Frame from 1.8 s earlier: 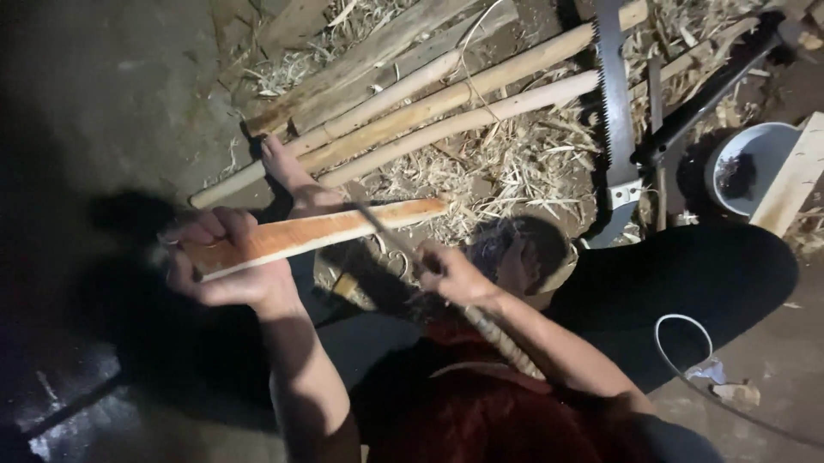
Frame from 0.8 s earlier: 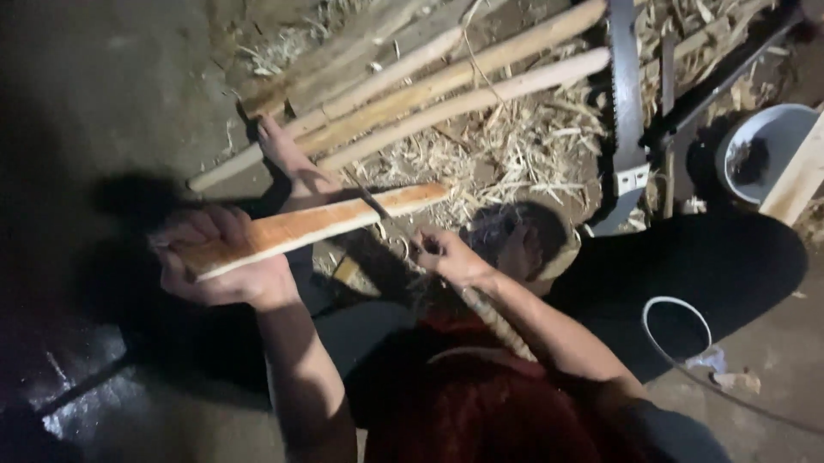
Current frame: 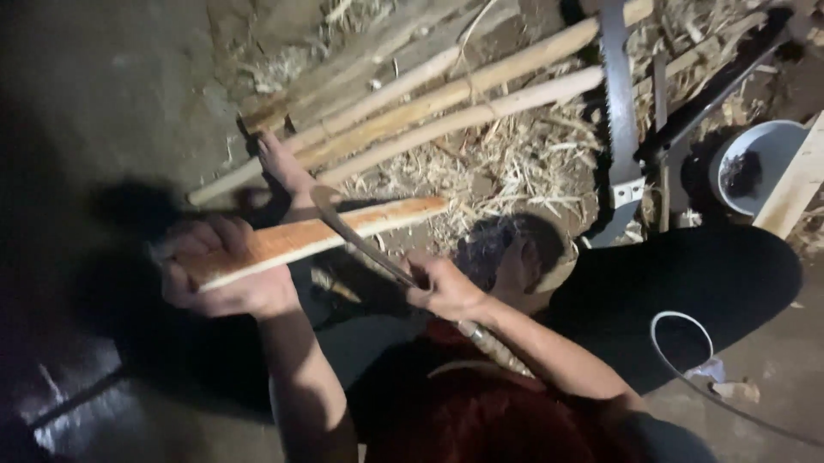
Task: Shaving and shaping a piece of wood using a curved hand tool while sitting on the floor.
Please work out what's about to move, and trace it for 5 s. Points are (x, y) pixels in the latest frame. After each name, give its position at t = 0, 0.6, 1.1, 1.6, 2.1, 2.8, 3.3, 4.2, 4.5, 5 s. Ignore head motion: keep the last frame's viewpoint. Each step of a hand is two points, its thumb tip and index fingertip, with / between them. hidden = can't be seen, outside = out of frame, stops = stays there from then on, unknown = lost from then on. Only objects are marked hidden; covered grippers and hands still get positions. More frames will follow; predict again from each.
orange wooden slat: (313, 237) (314, 236) (319, 228) (316, 237) (317, 240) (323, 227) (323, 224) (313, 210) (320, 210) (323, 200)
curved billhook knife with wooden handle: (406, 280) (412, 262) (409, 261) (411, 273) (432, 242) (439, 240) (424, 246) (442, 230) (452, 235) (453, 220)
left hand: (172, 269)/(204, 262) (170, 269)/(208, 261) (175, 257)/(212, 250) (179, 268)/(216, 257) (180, 273)/(222, 269) (172, 262)/(217, 259) (175, 263)/(213, 249) (167, 216)/(195, 214) (173, 225)/(211, 225) (171, 216)/(216, 214)
right hand: (407, 292)/(407, 283) (427, 279)/(419, 266) (420, 280)/(413, 263) (412, 287)/(413, 271) (427, 250)/(431, 245) (436, 260)/(441, 253) (426, 259)/(431, 262) (442, 242)/(448, 250) (439, 241)/(447, 251) (450, 257)/(455, 238)

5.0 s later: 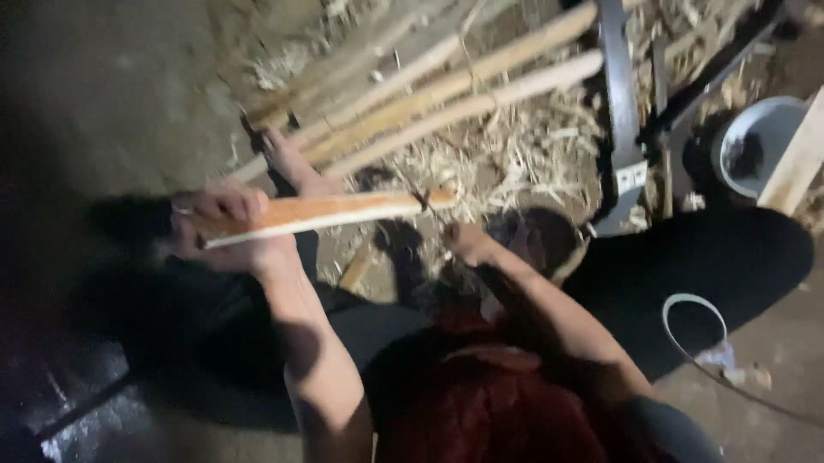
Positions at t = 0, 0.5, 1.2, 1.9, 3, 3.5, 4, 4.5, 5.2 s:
orange wooden slat: (322, 212) (325, 225) (324, 251) (296, 333) (391, 87) (404, 91) (412, 63) (412, 44) (388, 50)
curved billhook knife with wooden handle: (448, 229) (428, 253) (472, 223) (461, 219) hidden hidden (456, 213) hidden hidden
left hand: (178, 234)/(220, 230) (190, 239)/(231, 240) (187, 334)/(214, 304) (127, 433)/(171, 425) (477, 247)/(479, 231) (447, 238)/(447, 227) (448, 266)/(456, 258) (466, 174)/(462, 158) (463, 160)/(455, 166)
right hand: (448, 265)/(451, 246) (432, 271)/(433, 268) (468, 229)/(473, 210) (437, 248)/(434, 226) (452, 254)/(487, 217) (440, 270)/(476, 231) (456, 253)/(485, 220) (467, 257)/(502, 225) (474, 249)/(502, 224)

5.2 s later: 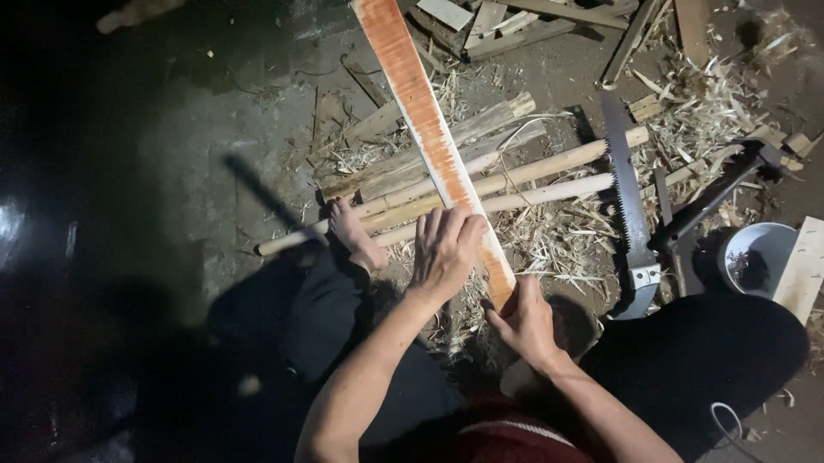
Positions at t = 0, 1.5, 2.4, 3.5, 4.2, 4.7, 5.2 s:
orange wooden slat: (435, 144) (447, 143) (422, 161) (396, 191) (419, 204) (426, 201) (376, 209)
left hand: (485, 221)/(478, 224) (508, 267)/(496, 272) (478, 252)/(479, 256) (426, 219)/(418, 209) (436, 220)/(438, 218) (441, 211)/(440, 213) (403, 221)/(397, 208)
right hand: (488, 309)/(513, 286) (494, 306)/(519, 291) (497, 307)/(513, 290) (471, 289)/(472, 260) (471, 276)/(462, 278) (470, 271)/(460, 276) (479, 308)/(497, 287)

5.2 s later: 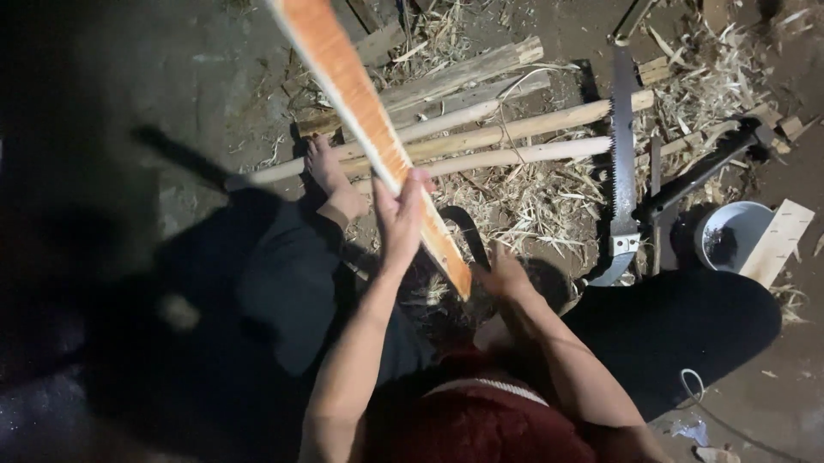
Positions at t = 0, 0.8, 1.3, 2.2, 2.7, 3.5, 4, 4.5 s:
orange wooden slat: (384, 152) (403, 214) (411, 217) (393, 186) (374, 191) (380, 190) stops
curved billhook knife with wooden handle: (482, 260) (490, 258) (457, 274) (459, 247) (454, 247) (465, 243) (455, 243) (461, 245)
left hand: (415, 168)/(406, 153) (349, 182)/(360, 176) (322, 200)/(345, 197) (285, 151)/(303, 157) (265, 162)/(246, 147) (273, 162)/(273, 154) (286, 161)/(277, 152) (281, 162)/(279, 162)
right hand: (471, 266)/(490, 246) (485, 271)/(483, 257) (455, 291)/(447, 271) (459, 266)/(449, 234) (454, 266)/(447, 237) (470, 261)/(458, 236) (456, 261)/(449, 239) (457, 258)/(451, 240)

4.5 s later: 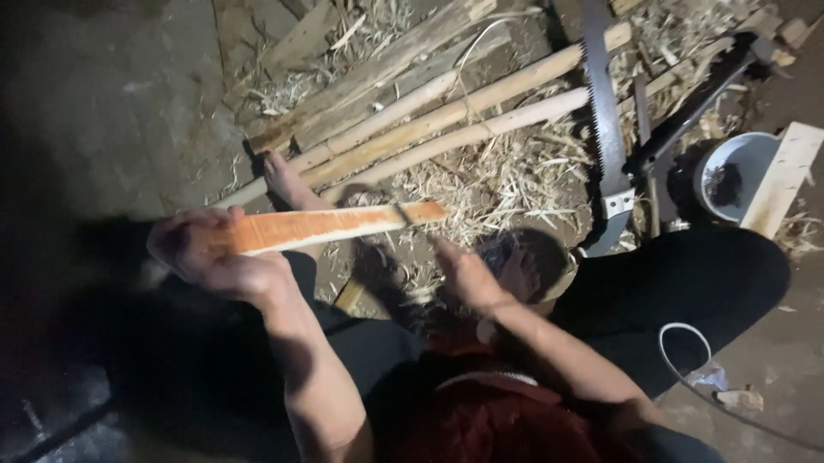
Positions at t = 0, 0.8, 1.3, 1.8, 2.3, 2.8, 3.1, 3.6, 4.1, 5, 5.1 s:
orange wooden slat: (322, 226) (323, 226) (332, 228) (315, 282) (279, 142) (386, 104) (417, 95) (425, 96) (384, 106) (394, 111) (413, 97)
curved billhook knife with wooden handle: (438, 244) (440, 242) (468, 240) (520, 272) (462, 359) stops
left hand: (188, 225)/(186, 224) (203, 229)/(186, 226) (201, 237)/(179, 240) (128, 306)/(47, 320) (161, 172)/(255, 114) (400, 192)/(447, 155) (443, 202)/(461, 146) (429, 203)/(481, 143) (377, 165)/(443, 115) (396, 177)/(446, 140) (422, 197)/(469, 173)
right hand: (434, 259)/(426, 239) (444, 257)/(429, 234) (464, 237)/(458, 223) (502, 241)/(519, 212) (453, 293)/(471, 262) (474, 258)/(472, 236) (477, 244)/(478, 237) (495, 260)/(487, 278) (513, 257)/(502, 279) (498, 234)/(473, 284) (484, 227)/(477, 276)

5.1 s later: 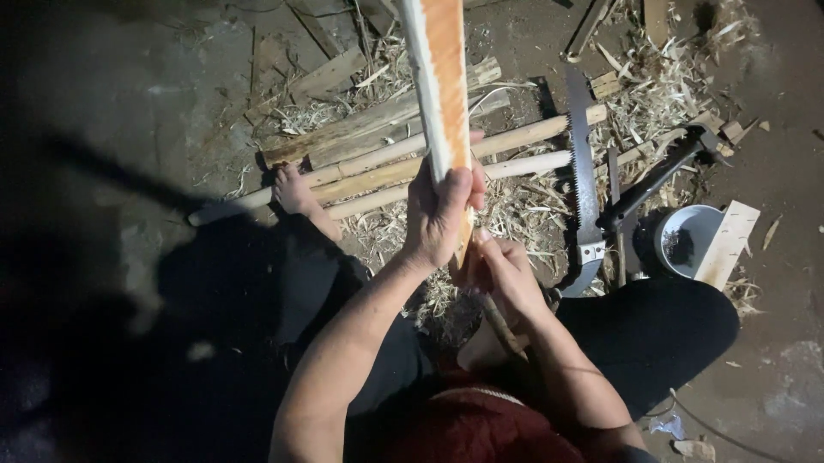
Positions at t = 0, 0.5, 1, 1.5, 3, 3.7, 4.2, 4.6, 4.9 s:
orange wooden slat: (445, 109) (396, 120) (347, 130) (352, 160) (525, 244) (390, 281) (360, 283) (393, 249) (399, 243)
curved billhook knife with wooden handle: (479, 291) (479, 291) (475, 273) (480, 266) (540, 270) (489, 278) (492, 253) (458, 278) (437, 293)
left hand: (464, 161)/(489, 161) (384, 133)/(434, 108) (372, 141)/(381, 135) (380, 165)/(403, 181) (418, 271)/(404, 257) (290, 357)/(291, 319) (281, 341)/(270, 332) (323, 257)/(333, 256) (333, 273)/(335, 261)
right hand: (483, 229)/(474, 274) (499, 246)/(485, 288) (465, 271)/(482, 261) (459, 279)/(473, 262) (540, 221)/(515, 244) (490, 245)/(465, 247) (480, 260)/(479, 247) (440, 297)/(445, 287) (436, 338)/(435, 315)

